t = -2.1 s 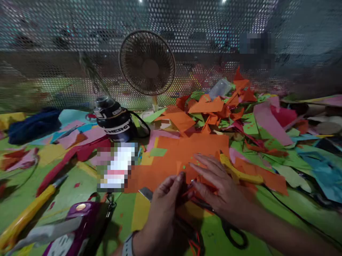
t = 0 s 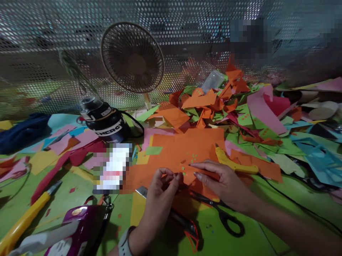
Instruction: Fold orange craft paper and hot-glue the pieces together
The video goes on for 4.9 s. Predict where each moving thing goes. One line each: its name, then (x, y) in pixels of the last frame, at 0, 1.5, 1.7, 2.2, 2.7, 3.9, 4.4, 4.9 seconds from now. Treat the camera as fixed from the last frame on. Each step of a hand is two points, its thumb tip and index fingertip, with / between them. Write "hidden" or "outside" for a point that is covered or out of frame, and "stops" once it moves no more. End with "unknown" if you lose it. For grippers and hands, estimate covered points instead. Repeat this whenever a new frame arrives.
left hand: (182, 174)/(173, 178) (184, 177)/(175, 172) stops

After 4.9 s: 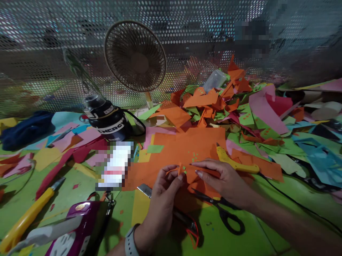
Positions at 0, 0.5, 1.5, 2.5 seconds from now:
folded orange paper piece with green dots: (189, 173) (189, 175) (188, 177) (187, 165)
left hand: (183, 174)/(176, 168) (183, 175)/(176, 168) (187, 174)/(176, 158) (177, 170)/(174, 169)
right hand: (197, 171)/(188, 166) (196, 173)/(186, 167) (195, 176)/(186, 171) (249, 173)/(231, 155)

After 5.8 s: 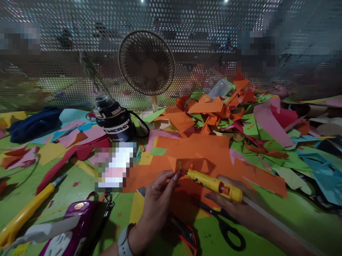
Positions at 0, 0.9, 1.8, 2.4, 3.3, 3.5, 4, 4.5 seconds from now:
folded orange paper piece with green dots: (188, 168) (178, 165) (172, 158) (173, 158) (181, 168) (181, 170) (182, 172) (185, 173)
yellow hot glue gun: (216, 184) (232, 183) (243, 179) stops
left hand: (180, 177)/(182, 176) (172, 168)/(173, 168) (164, 163)/(162, 163) (167, 164)/(164, 163) (180, 177)/(181, 174) (181, 177)/(182, 174) (182, 178)/(182, 175) (181, 180)/(182, 178)

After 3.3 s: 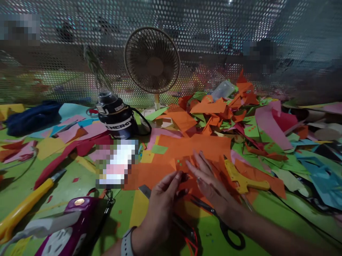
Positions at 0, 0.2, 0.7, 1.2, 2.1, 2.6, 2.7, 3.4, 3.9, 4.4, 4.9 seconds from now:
folded orange paper piece with green dots: (183, 167) (184, 169) (184, 171) (187, 172) (192, 177) (193, 177) (193, 177) (190, 178) (192, 174) (190, 174) (191, 169)
left hand: (183, 175)/(184, 173) (184, 176)/(184, 173) (184, 177)/(184, 174) (184, 179)/(184, 177) (189, 180)/(189, 181) (190, 182)/(189, 182) (191, 182)/(190, 182) (191, 181)/(188, 187) (190, 183)/(188, 176) (196, 188)/(193, 186) (195, 186)/(198, 194)
right hand: (195, 182)/(185, 162) (188, 194)/(184, 164) unknown

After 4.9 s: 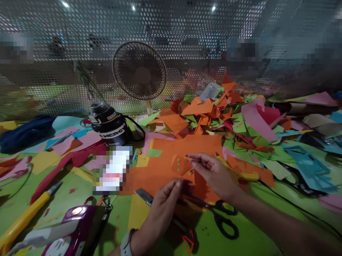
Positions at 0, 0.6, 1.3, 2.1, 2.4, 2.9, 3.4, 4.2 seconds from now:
folded orange paper piece with green dots: (183, 167) (186, 179) (187, 177) (177, 182) (179, 180) (174, 178) (173, 174) (171, 174)
yellow hot glue gun: (238, 173) (238, 173) (238, 173) (238, 173) (228, 172) (236, 167) (217, 175) (210, 182)
left hand: (186, 182)/(190, 191) (179, 178)/(181, 182) (187, 185)/(186, 188) (188, 186)/(185, 184) (184, 183)/(179, 181) (182, 180)/(177, 175) (179, 175)/(177, 175) (180, 177)/(179, 173)
right hand: (191, 162)/(186, 157) (213, 146)/(207, 151) (194, 181)/(197, 185) (208, 185)/(199, 180) (244, 183)/(229, 169) (245, 174)/(235, 161) (224, 189)/(202, 189) (216, 194)/(197, 193)

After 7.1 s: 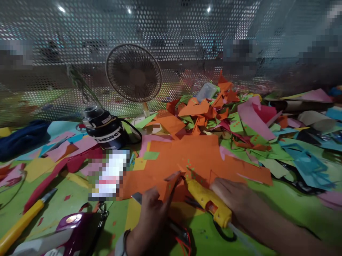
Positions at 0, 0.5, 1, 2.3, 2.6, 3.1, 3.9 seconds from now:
folded orange paper piece with green dots: (172, 181) (161, 171) (161, 169) (172, 174) (171, 174) (172, 177) (176, 179)
yellow hot glue gun: (207, 200) (231, 177) (228, 175) stops
left hand: (177, 190)/(176, 183) (170, 174)/(165, 169) (168, 172)/(164, 170) (182, 180)/(180, 183) (183, 181)/(179, 185) (184, 184)/(181, 188) (186, 187)/(187, 182)
right hand: (216, 196)/(215, 202) (241, 181)/(228, 170) (218, 181)/(210, 158) (199, 170)/(180, 165) (189, 191)/(179, 167) (182, 204)/(176, 172) (188, 181)/(182, 165)

